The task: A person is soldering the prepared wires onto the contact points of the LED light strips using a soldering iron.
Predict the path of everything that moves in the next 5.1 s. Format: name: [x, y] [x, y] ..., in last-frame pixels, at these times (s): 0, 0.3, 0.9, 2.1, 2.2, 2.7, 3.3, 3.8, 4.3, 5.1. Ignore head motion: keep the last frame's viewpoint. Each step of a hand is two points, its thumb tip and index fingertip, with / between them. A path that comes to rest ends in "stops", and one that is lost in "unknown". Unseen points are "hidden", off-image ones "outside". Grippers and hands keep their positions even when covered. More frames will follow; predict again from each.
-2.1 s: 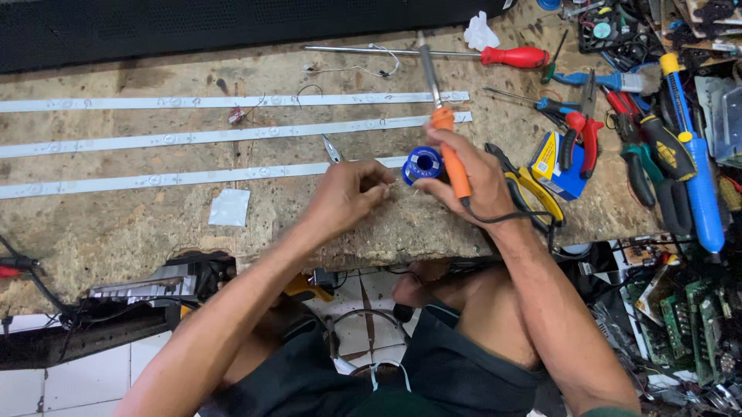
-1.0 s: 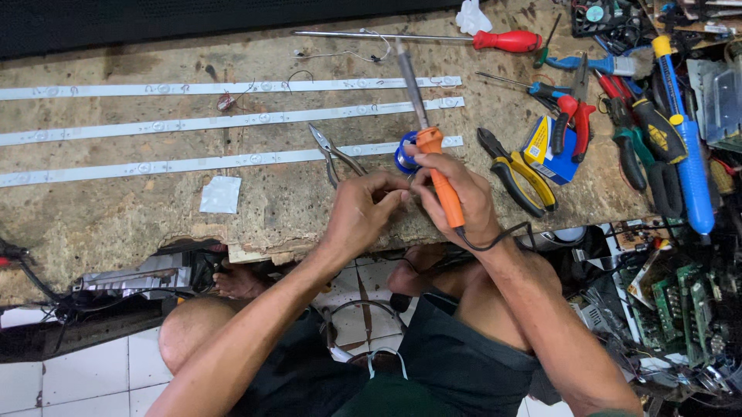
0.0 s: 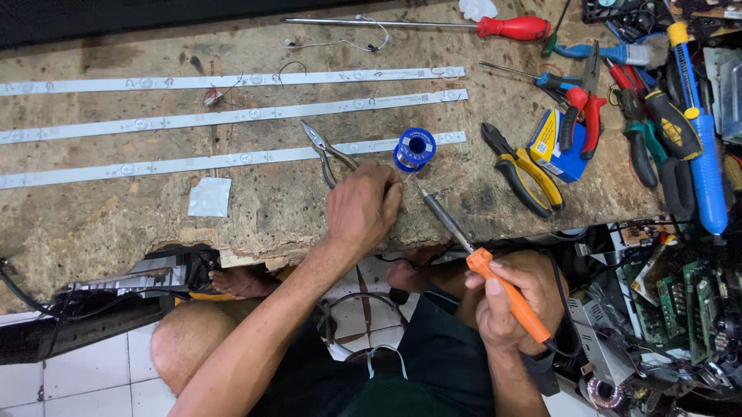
orange-handled soldering iron: [479, 261] [473, 260] [470, 258] [467, 256] [468, 257] [467, 256] [467, 256] [502, 267] [473, 196] [454, 165]
short thin wire piece: [405, 178] [405, 179] [407, 180] hidden hidden hidden hidden hidden [417, 196] [411, 199]
left hand: [394, 186]/[392, 192] [394, 187]/[391, 194] [395, 188]/[390, 193] [395, 190]/[391, 194] [397, 188]/[391, 191] [399, 187]/[391, 192] [396, 187]/[389, 194] [394, 184]/[392, 189] [411, 197]/[404, 196] [403, 196]/[415, 185]
right hand: [494, 284]/[498, 270] [485, 281]/[487, 267] [484, 278]/[486, 265] [478, 278]/[483, 263] [482, 280]/[484, 265] [480, 277]/[484, 263] [481, 278]/[484, 264] [523, 296]/[528, 280] [429, 235]/[457, 213] [424, 198]/[441, 180]

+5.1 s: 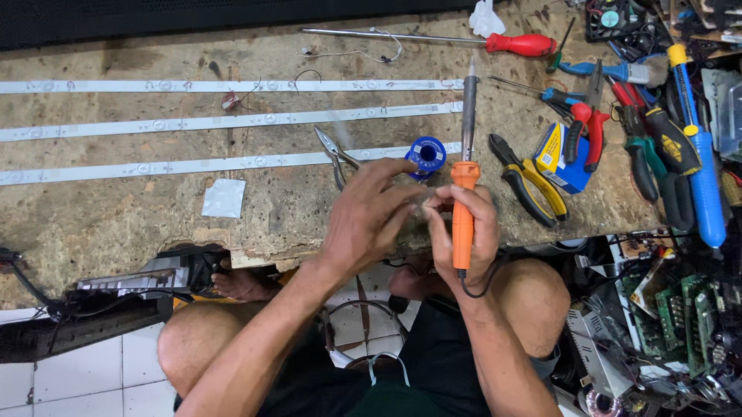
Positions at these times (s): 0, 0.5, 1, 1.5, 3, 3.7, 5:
orange-handled soldering iron: [465, 173] [465, 171] [491, 270] [477, 269] [472, 266] [469, 264] [475, 147]
short thin wire piece: [422, 205] [422, 201] [414, 186] [417, 184] hidden hidden hidden
left hand: [414, 202]/[426, 191] [413, 201]/[415, 202] [410, 192]/[401, 190] [410, 192]/[403, 189] [411, 189]/[405, 184] [411, 187]/[405, 183] [341, 117]/[349, 106]
right hand: [435, 205]/[453, 187] [436, 201]/[456, 186] [500, 300]/[495, 286] [486, 294]/[479, 282] [481, 290]/[472, 281] [477, 287]/[469, 279] [458, 184]/[465, 164]

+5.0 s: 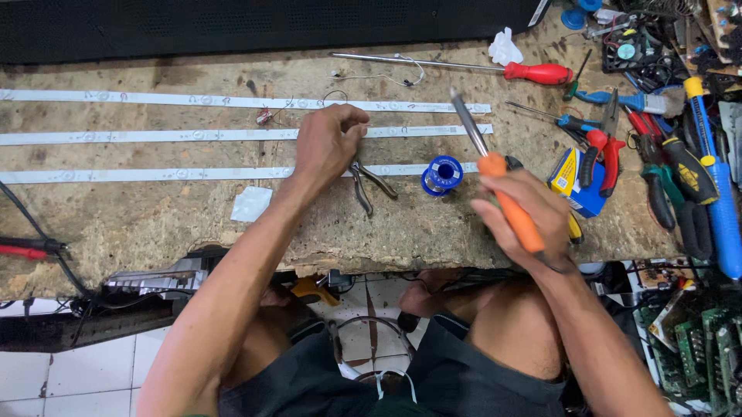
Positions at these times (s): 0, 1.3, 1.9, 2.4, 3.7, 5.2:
orange-handled soldering iron: [490, 166] [475, 154] [428, 110] [415, 91] [434, 185] [425, 182]
blue solder spool: [442, 176] [455, 177] [459, 175] stops
short thin wire piece: hidden hidden [391, 139] [385, 137] [381, 126] [381, 128]
left hand: [363, 133]/[371, 124] [363, 131]/[364, 127] [386, 136]/[381, 132] [382, 139]/[379, 135] [371, 126]/[371, 124] [375, 123]/[371, 124]
right hand: [473, 199]/[480, 181] [458, 195]/[460, 170] [407, 159]/[416, 126] [394, 133]/[400, 106] [439, 202]/[444, 193] [429, 196]/[432, 188]

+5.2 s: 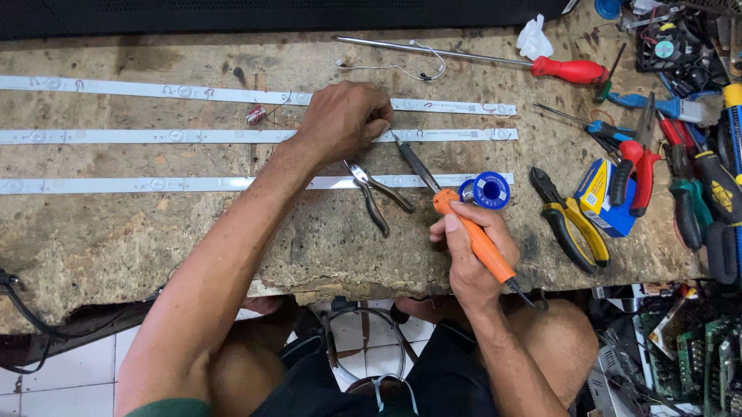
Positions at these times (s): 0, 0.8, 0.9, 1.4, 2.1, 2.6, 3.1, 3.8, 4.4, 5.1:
orange-handled soldering iron: [446, 202] [444, 200] [444, 200] [444, 201] [454, 205] [457, 208] [460, 211] [462, 211] [462, 211] [452, 208]
right hand: [451, 217]/[454, 208] [450, 216]/[453, 207] [450, 216]/[453, 207] [450, 217]/[451, 207] [461, 224]/[464, 214] [464, 228]/[467, 217] [466, 232]/[468, 221] [471, 232]/[474, 221] [470, 233]/[472, 220] [457, 224]/[461, 214]

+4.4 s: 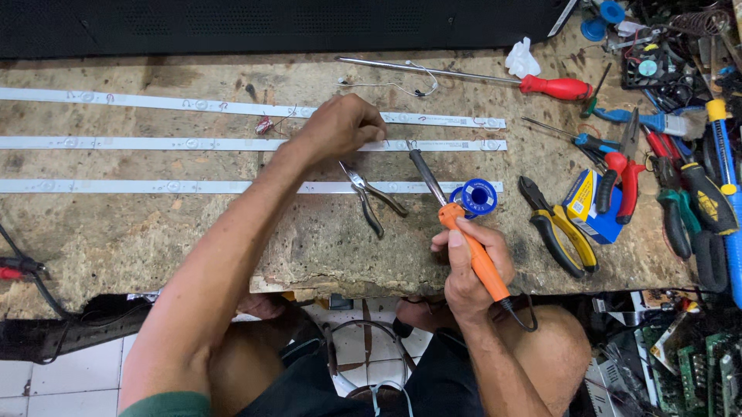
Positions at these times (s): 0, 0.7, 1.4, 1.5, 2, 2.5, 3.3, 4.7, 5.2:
orange-handled soldering iron: [451, 214] [440, 210] [432, 205] [431, 204] [428, 203] [424, 202] [422, 201] [455, 216] [623, 214]
right hand: [458, 234]/[461, 223] [445, 226]/[449, 217] [443, 222]/[447, 214] [441, 221]/[445, 214] [440, 219]/[442, 211] [437, 220]/[441, 211] [434, 219]/[437, 211] [463, 236]/[466, 227] [640, 226]/[600, 213]

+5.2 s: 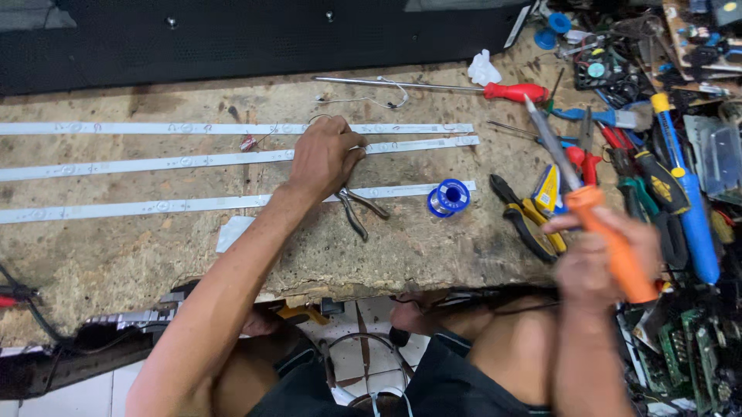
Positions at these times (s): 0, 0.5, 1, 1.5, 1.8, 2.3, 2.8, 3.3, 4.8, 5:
orange-handled soldering iron: [583, 202] outside [706, 26] [682, 45] stops
blue solder spool: [449, 198] [449, 198] [449, 198] [449, 198] [450, 199] [442, 172] [510, 136] stops
white LED strip: [235, 159] [238, 159] [221, 160] [221, 160] [221, 160] [221, 160] [225, 159] [225, 153] stops
white LED strip: [235, 202] [235, 202] [235, 202] [235, 202] [235, 202] [235, 202] [235, 202] [235, 202] [222, 200] [217, 196]
left hand: [363, 150]/[362, 143] [324, 158]/[323, 149] [306, 161]/[311, 158] [247, 140]/[239, 120] [235, 137]/[245, 133] [257, 144]/[262, 136] [260, 153]/[263, 148] [268, 158]/[275, 157] [280, 180]/[288, 178] [276, 174]/[284, 172]
right hand: [600, 211]/[565, 203] outside outside/[710, 30] [670, 40]/[655, 68] [450, 222]/[444, 175] [442, 195]/[434, 157] [509, 147]/[517, 133] [423, 140]/[425, 140] [440, 188]/[441, 178] [433, 175]/[435, 178]

